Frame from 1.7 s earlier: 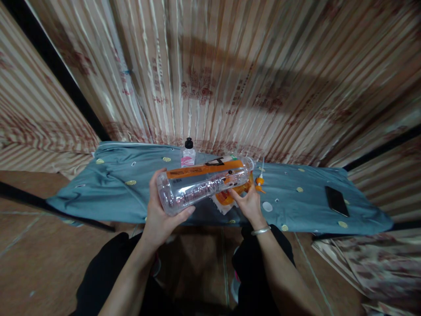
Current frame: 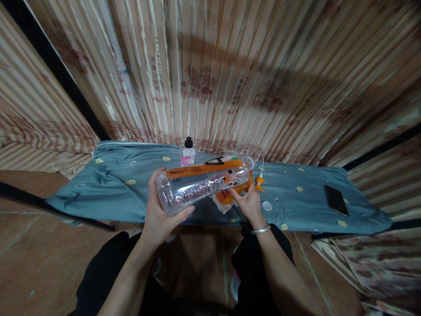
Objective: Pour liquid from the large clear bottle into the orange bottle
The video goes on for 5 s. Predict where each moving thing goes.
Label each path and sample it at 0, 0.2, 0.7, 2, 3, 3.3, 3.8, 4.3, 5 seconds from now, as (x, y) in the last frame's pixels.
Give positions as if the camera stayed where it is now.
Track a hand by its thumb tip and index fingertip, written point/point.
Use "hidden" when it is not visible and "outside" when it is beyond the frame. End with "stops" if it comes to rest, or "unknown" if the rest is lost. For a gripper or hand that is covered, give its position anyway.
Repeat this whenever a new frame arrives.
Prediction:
right hand: (228, 186)/(241, 179) (228, 186)/(240, 179) (228, 186)/(241, 179) (228, 187)/(241, 180) (228, 187)/(241, 180) (228, 187)/(241, 180) (228, 186)/(241, 179) (227, 186)/(240, 180) (230, 180)/(244, 166)

